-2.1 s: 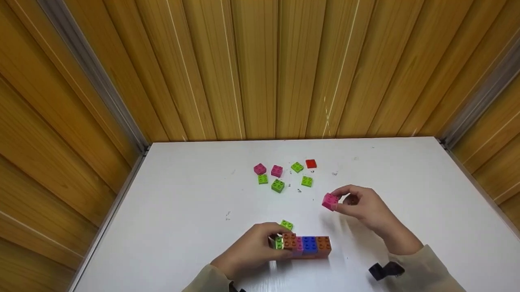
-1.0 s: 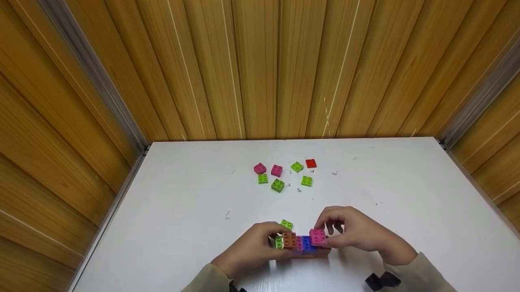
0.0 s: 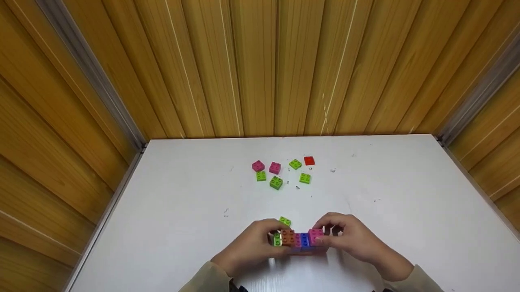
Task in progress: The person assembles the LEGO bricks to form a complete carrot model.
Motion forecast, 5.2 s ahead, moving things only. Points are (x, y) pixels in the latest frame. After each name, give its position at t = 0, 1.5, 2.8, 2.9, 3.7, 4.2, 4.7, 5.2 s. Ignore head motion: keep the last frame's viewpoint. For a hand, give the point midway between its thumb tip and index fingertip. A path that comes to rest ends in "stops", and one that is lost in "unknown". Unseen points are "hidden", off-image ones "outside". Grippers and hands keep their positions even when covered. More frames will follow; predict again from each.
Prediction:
right hand: (318, 238) (317, 243) (316, 241) (316, 241) (302, 194) (286, 184) (280, 187) (285, 188)

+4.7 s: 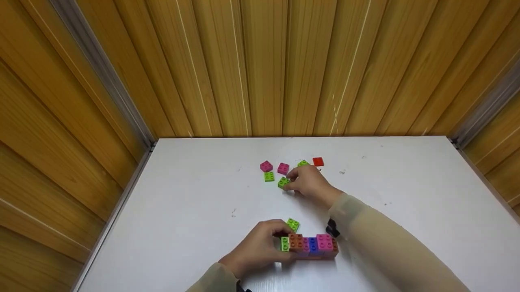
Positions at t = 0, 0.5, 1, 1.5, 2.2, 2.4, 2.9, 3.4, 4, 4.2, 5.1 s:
lime green square LEGO brick: (284, 183) (288, 186) (299, 193) (305, 208) (311, 219) (311, 224) (310, 234) (310, 239) (310, 241) stops
right hand: (288, 188) (293, 189) (305, 197) (313, 212) (319, 223) (319, 228) (317, 237) (317, 242) (316, 245) stops

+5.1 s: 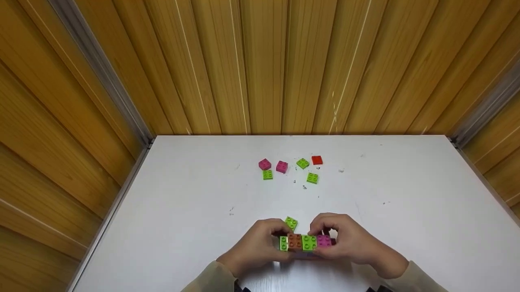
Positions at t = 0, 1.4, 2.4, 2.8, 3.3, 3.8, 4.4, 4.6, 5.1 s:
pink square LEGO brick: (265, 164) (265, 164) (265, 164) (265, 164) (265, 164) (265, 164) (262, 163) (257, 160) (252, 171)
left hand: (299, 251) (300, 250) (300, 249) (270, 195) (261, 166) (268, 165) (266, 165) (262, 162) (255, 175)

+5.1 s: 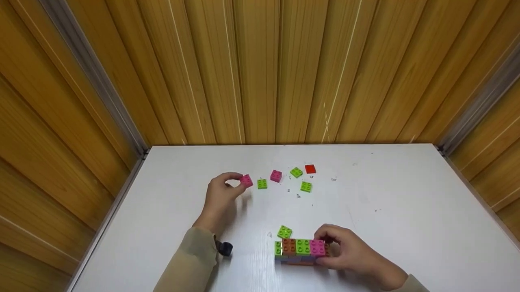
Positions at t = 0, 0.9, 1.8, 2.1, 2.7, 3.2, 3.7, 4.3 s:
pink square LEGO brick: (246, 181) (280, 219) (296, 242) stops
left hand: (249, 184) (283, 222) (300, 244) (305, 247) stops

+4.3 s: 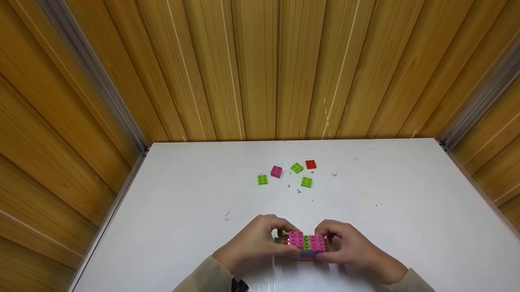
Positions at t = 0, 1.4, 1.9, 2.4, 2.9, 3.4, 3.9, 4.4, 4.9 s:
pink square LEGO brick: (276, 171) (276, 171) (277, 172) (274, 169) (277, 192) (288, 215) (308, 232) (309, 238) (310, 240)
left hand: (304, 246) (280, 174) (282, 175) (279, 174) (283, 198) (294, 221) (312, 238) (315, 245) (313, 247)

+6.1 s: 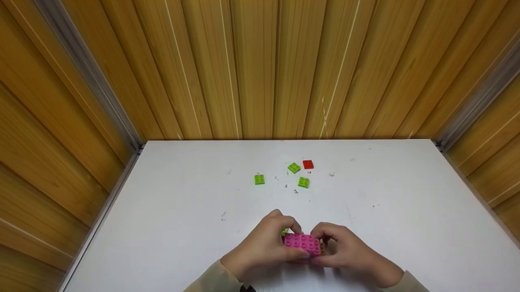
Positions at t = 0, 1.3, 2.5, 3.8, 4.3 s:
flat lime green LEGO plate: (285, 231) (285, 231) (285, 231) (282, 229) (278, 220)
left hand: (309, 251) (313, 251) (288, 216) (286, 231) (285, 225)

